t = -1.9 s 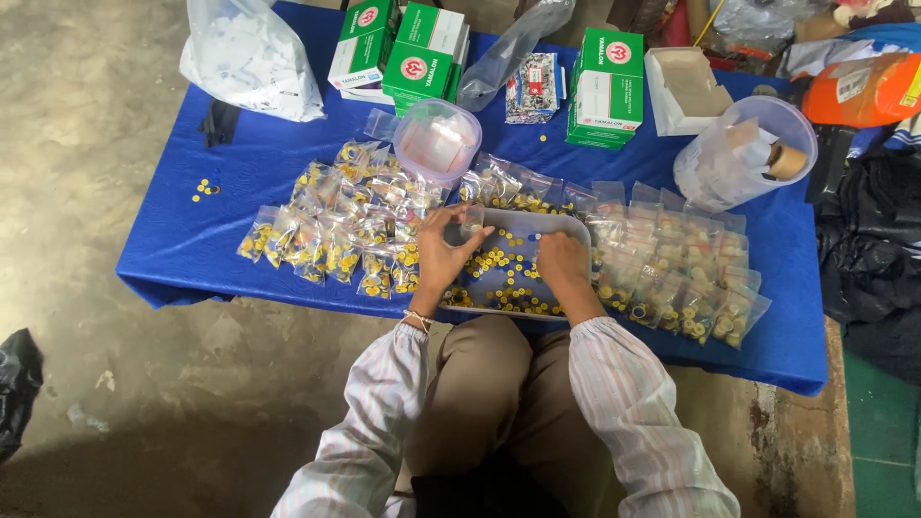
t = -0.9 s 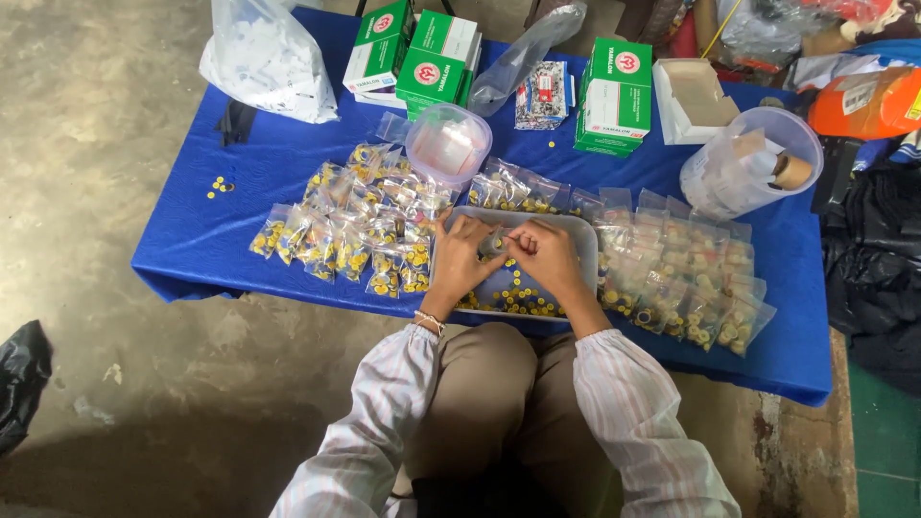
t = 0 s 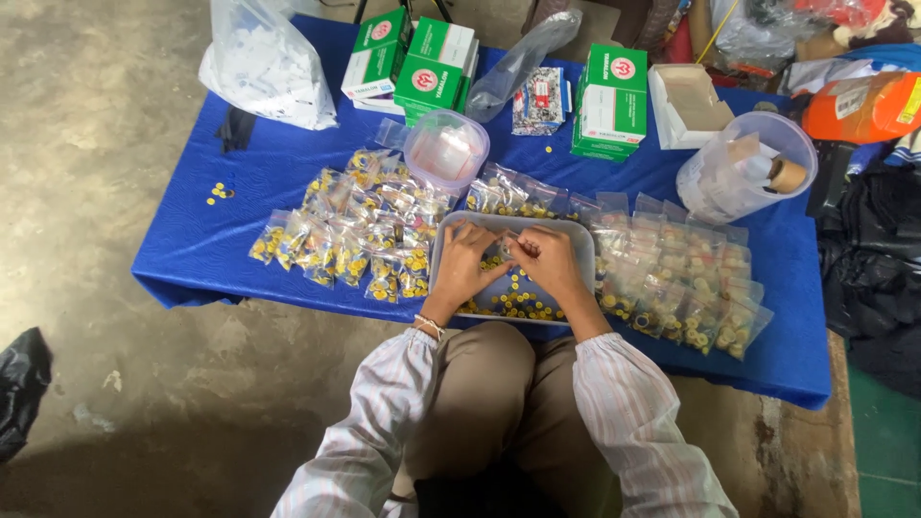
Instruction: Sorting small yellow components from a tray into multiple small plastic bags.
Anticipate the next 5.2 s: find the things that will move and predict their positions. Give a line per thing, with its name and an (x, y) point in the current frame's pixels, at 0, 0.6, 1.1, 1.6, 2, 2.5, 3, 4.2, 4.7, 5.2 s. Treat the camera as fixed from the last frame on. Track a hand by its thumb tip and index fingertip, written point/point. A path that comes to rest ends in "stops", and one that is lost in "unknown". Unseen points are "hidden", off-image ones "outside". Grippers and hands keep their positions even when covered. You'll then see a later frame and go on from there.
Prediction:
small clear plastic bag: (497, 252) (496, 251) (496, 250) (473, 204) (467, 208) (435, 203) (458, 223) (477, 241) (486, 239) (488, 240)
small blue and yellow components: hidden hidden hidden hidden hidden hidden hidden hidden (524, 266) (526, 244)
left hand: (511, 261)/(500, 241) (514, 261)/(502, 241) (513, 259)/(500, 236) (494, 215)/(446, 161) (485, 220)/(454, 181) (463, 199)/(378, 173) (482, 225)/(398, 184) (496, 252)/(455, 201) (501, 252)/(477, 198) (503, 253)/(494, 221)
right hand: (509, 242)/(523, 252) (511, 238)/(526, 254) (506, 240)/(512, 251) (525, 233)/(526, 239) (525, 233)/(524, 239) (516, 255)/(515, 254) (474, 282)/(477, 260) (495, 306)/(491, 305) (527, 279)/(522, 266) (523, 252)/(524, 238)

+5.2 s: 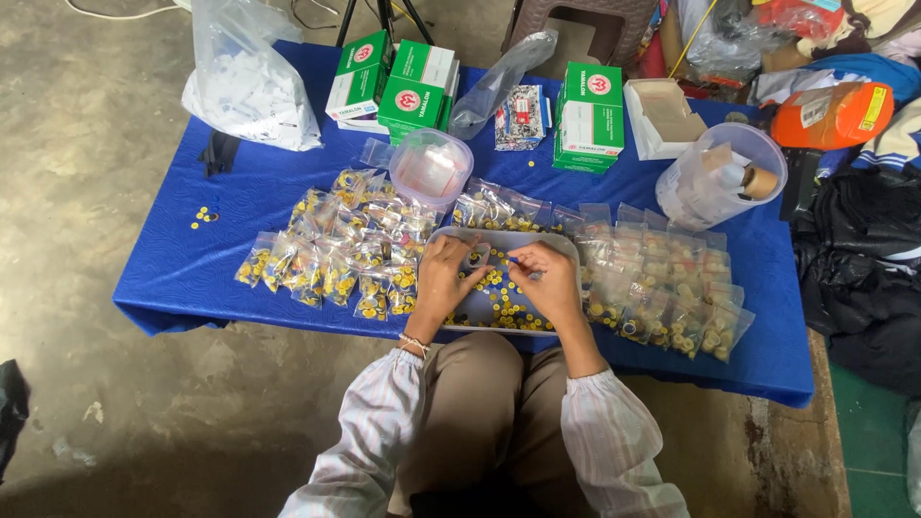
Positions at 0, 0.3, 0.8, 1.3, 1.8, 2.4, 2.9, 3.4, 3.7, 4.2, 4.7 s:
small blue and yellow components: (512, 259) (505, 257) (508, 258) (508, 257) (508, 259) (498, 261) (494, 263) hidden hidden hidden hidden
left hand: (490, 269)/(480, 237) (488, 266)/(480, 234) (491, 267)/(480, 228) (492, 267)/(478, 225) (491, 268)/(479, 224) (493, 279)/(490, 232) (491, 280)/(487, 233) (479, 252)/(447, 210) (480, 256)/(449, 212) (484, 259)/(453, 212) (489, 260)/(458, 211)
right hand: (510, 267)/(510, 253) (506, 266)/(503, 249) (506, 265)/(504, 251) (507, 264)/(505, 250) (508, 265)/(505, 251) (501, 265)/(501, 251) (498, 270)/(495, 256) (524, 299)/(528, 269) (522, 296)/(526, 267) (511, 291)/(526, 270) (505, 305)/(509, 307)

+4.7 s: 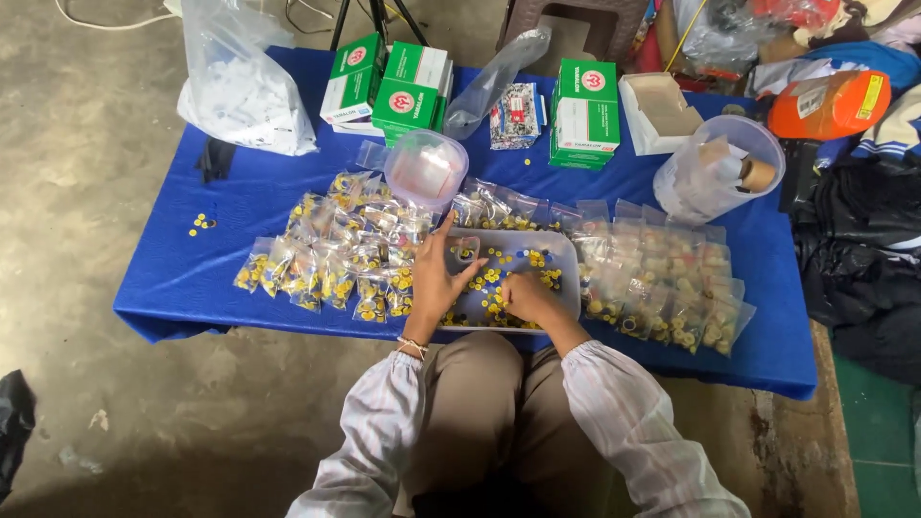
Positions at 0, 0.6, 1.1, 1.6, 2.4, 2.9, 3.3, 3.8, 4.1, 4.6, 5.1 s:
left hand: (484, 259)/(452, 210) (489, 272)/(466, 217) (484, 277)/(477, 224) (476, 254)/(438, 212) (480, 256)/(445, 212) (481, 257)/(444, 212) (482, 258)/(446, 213) (482, 258)/(448, 213) (485, 259)/(453, 212) (487, 266)/(472, 234) (487, 273)/(482, 243)
right hand: (503, 304)/(507, 305) (503, 271)/(502, 265) (480, 263)/(479, 259) (484, 289)/(485, 264) (465, 315)/(457, 285) (457, 314)/(450, 300) (459, 326)/(455, 326) (484, 314)/(502, 304) (488, 320)/(495, 312) (496, 316)/(490, 310) (500, 248)/(496, 239)

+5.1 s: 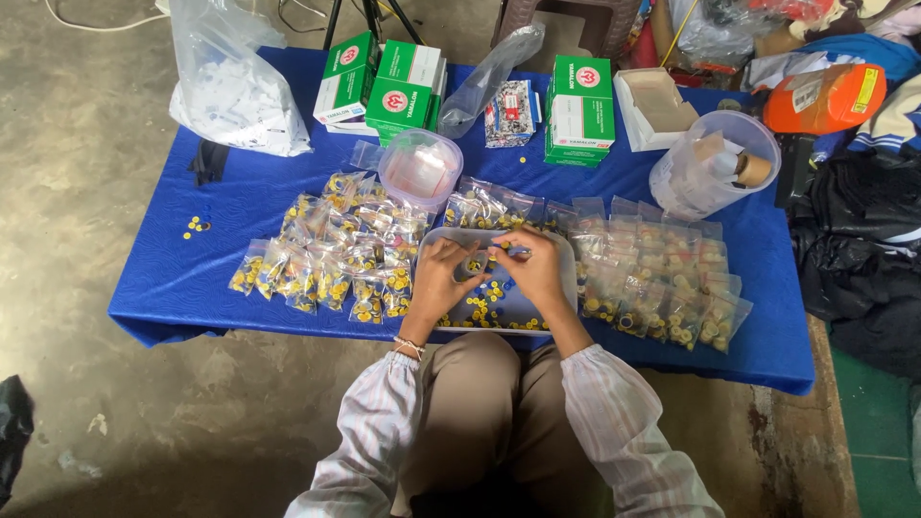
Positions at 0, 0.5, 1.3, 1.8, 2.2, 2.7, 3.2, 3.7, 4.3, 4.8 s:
small yellow components: (502, 246) (484, 262) (478, 269) hidden hidden hidden hidden hidden hidden hidden
left hand: (483, 274)/(477, 243) (482, 271)/(478, 249) (480, 272)/(479, 244) (479, 272)/(475, 233) (482, 263)/(459, 219) (477, 256)/(447, 215) (480, 259)/(450, 217) (481, 260)/(452, 217) (483, 261)/(454, 217) (484, 268)/(461, 221)
right hand: (495, 248)/(492, 239) (472, 261)/(469, 257) (477, 267)/(473, 268) (481, 255)/(473, 246) (497, 281)/(500, 284) (460, 300)/(461, 281) (462, 314)/(467, 302) (487, 319)/(488, 307) (494, 318)/(495, 321) (500, 275)/(500, 267)

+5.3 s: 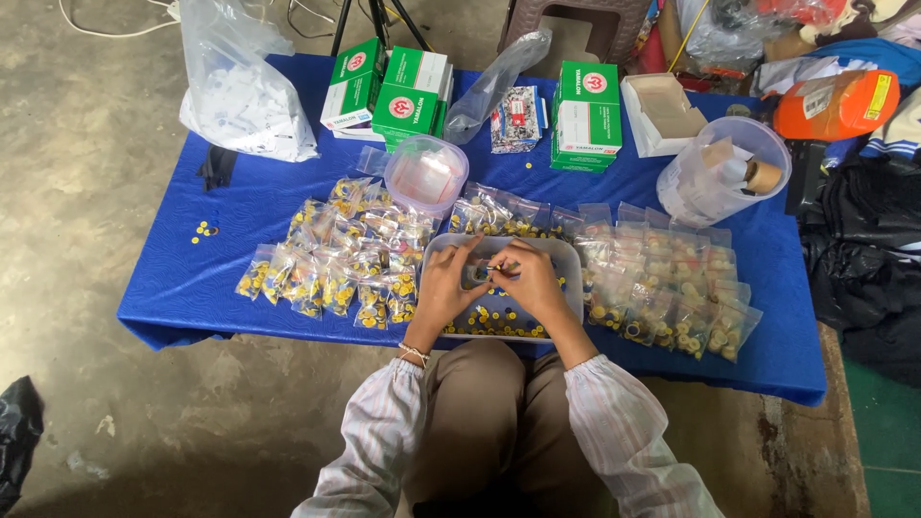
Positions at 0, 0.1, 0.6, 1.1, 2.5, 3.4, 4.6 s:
right hand: (495, 270)/(490, 263) (493, 272)/(490, 267) (489, 278)/(486, 273) (491, 281)/(490, 276) (496, 294)/(503, 287) (492, 323)/(491, 317) (504, 312)/(503, 314)

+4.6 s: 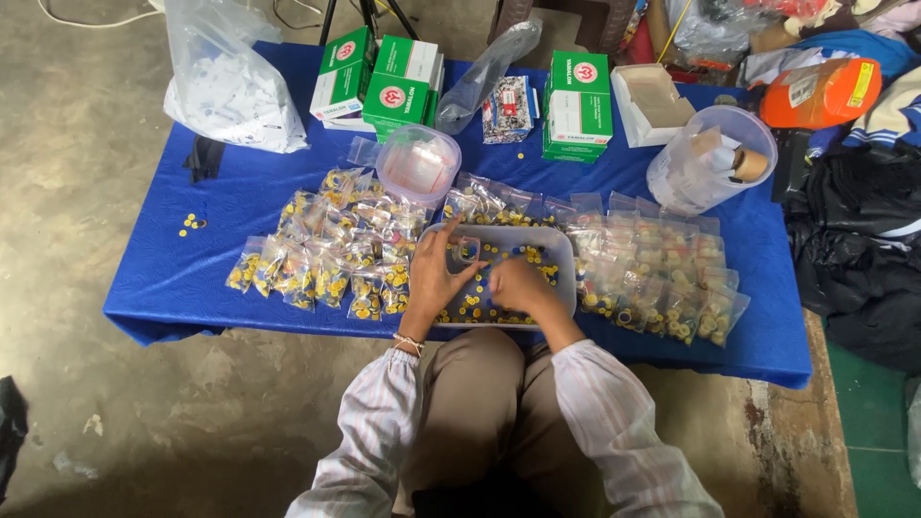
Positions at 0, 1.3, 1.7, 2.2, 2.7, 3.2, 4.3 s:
right hand: (497, 299)/(496, 301) (530, 280)/(532, 259) (532, 280)/(533, 276) (538, 294)/(538, 295) (493, 248)/(496, 231) (484, 243)/(486, 227) (487, 247)/(486, 234)

